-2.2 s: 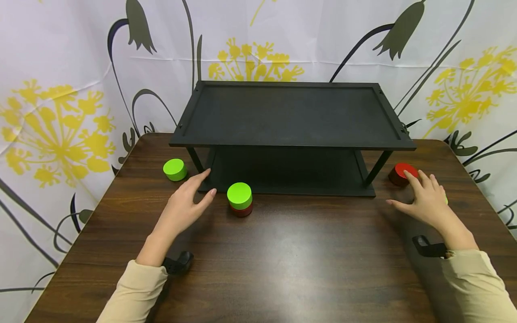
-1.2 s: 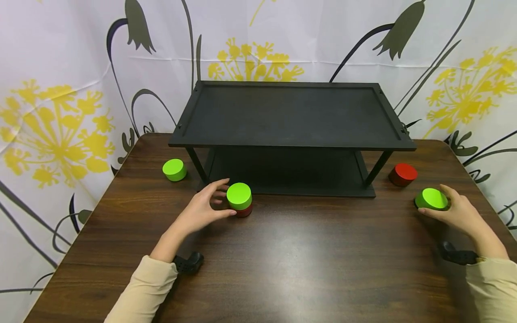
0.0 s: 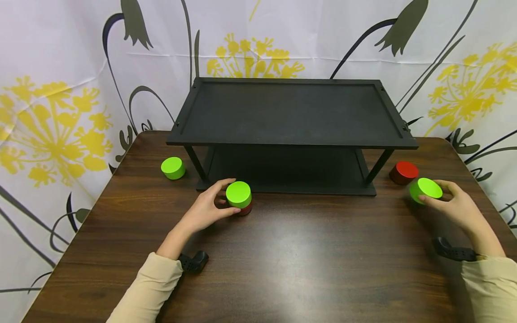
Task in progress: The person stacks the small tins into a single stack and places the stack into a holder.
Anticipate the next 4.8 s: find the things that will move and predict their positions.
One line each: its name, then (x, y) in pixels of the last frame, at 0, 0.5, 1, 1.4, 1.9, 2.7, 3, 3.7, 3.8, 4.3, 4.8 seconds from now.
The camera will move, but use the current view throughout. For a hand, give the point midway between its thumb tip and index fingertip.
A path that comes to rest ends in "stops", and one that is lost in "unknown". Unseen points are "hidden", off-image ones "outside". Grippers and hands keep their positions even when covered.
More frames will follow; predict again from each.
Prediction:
stacked pair of green and red tins: (239, 197) (239, 197) (239, 197) (239, 197) (239, 197) (239, 197) (239, 197) (243, 197) (244, 197) (247, 197) (254, 198)
round green tin: (426, 190) (410, 183) (380, 181) (359, 184) (343, 183) (322, 177) (312, 178) (290, 179) (288, 179) (280, 180) (272, 182)
left hand: (228, 195) (229, 195) (229, 196) (230, 196) (231, 195) (231, 195) (231, 195) (233, 196) (233, 196) (237, 196) (243, 197)
right hand: (412, 189) (398, 178) (369, 180) (349, 183) (334, 181) (312, 176) (302, 178) (281, 177) (279, 177) (270, 179) (263, 181)

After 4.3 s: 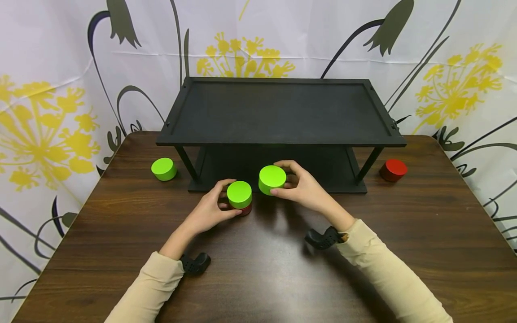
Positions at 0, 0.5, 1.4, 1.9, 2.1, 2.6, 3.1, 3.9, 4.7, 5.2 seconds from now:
stacked pair of green and red tins: (240, 197) (246, 198) (257, 205) (260, 208) stops
round green tin: (272, 179) (264, 182) (260, 187) stops
left hand: (229, 196) (235, 197) (246, 199) stops
right hand: (263, 179) (255, 181) (250, 186) (251, 187) (252, 186) (258, 185) (290, 173) (349, 169) (377, 163) (384, 164)

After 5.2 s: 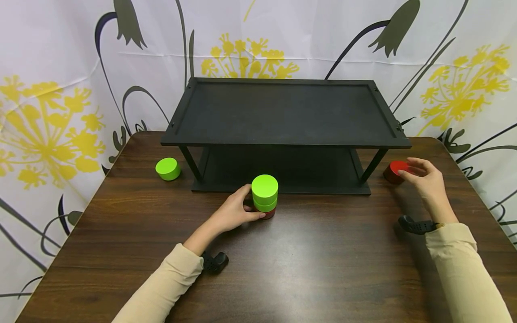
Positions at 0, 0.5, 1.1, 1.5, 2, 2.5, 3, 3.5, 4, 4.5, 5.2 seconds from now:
round red tin: (397, 172) (397, 172) (397, 172) (398, 172) (401, 172) (412, 159) (422, 137) (430, 122) (420, 109) (373, 116) (308, 146)
right hand: (389, 165) (388, 167) (390, 169) (390, 170) (391, 169) (399, 156) (409, 137) (419, 119) (412, 106) (365, 114) (299, 148)

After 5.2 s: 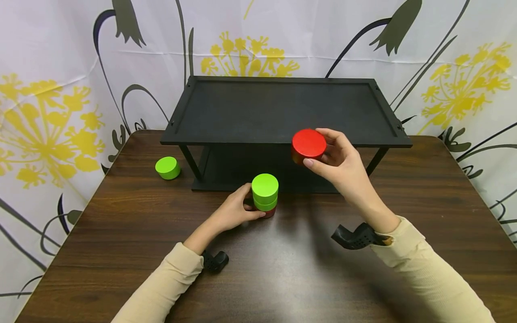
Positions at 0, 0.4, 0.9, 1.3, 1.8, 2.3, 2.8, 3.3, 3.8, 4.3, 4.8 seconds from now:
round red tin: (309, 146) (288, 159) (274, 168) (270, 173) (267, 176) stops
left hand: (253, 201) (253, 201) (253, 201) (253, 201) (253, 201) (253, 200) (252, 200) (253, 200) (253, 200) (237, 193) (206, 176)
right hand: (300, 148) (281, 159) (266, 168) (263, 171) (260, 174) (258, 175) (258, 176) (258, 181) stops

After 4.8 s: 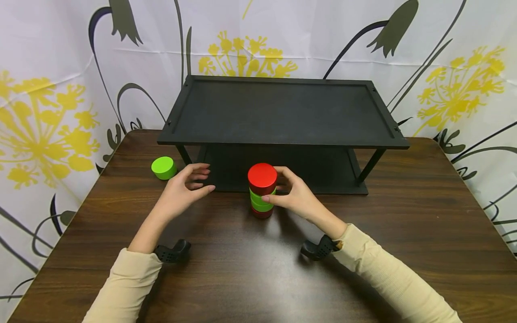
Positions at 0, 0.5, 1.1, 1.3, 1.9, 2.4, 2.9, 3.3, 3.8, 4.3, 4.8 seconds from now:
round green tin: (164, 168) (164, 168) (164, 168) (164, 168) (164, 168) (165, 167) (165, 169) (158, 167) (141, 161) (132, 145) (122, 129)
left hand: (203, 176) (172, 164) (153, 164) (149, 165) (150, 167) (153, 166) (153, 167) (145, 165) (129, 159) (121, 146) (112, 131)

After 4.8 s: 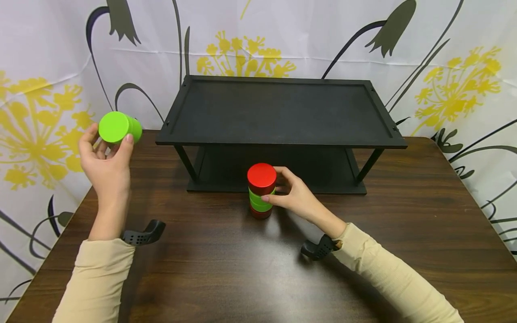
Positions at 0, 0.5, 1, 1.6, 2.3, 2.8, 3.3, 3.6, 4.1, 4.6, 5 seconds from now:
round green tin: (120, 128) (137, 121) (169, 125) (221, 147) (254, 164) (258, 167) stops
left hand: (110, 131) (127, 125) (157, 128) (208, 149) (242, 165) (246, 167) stops

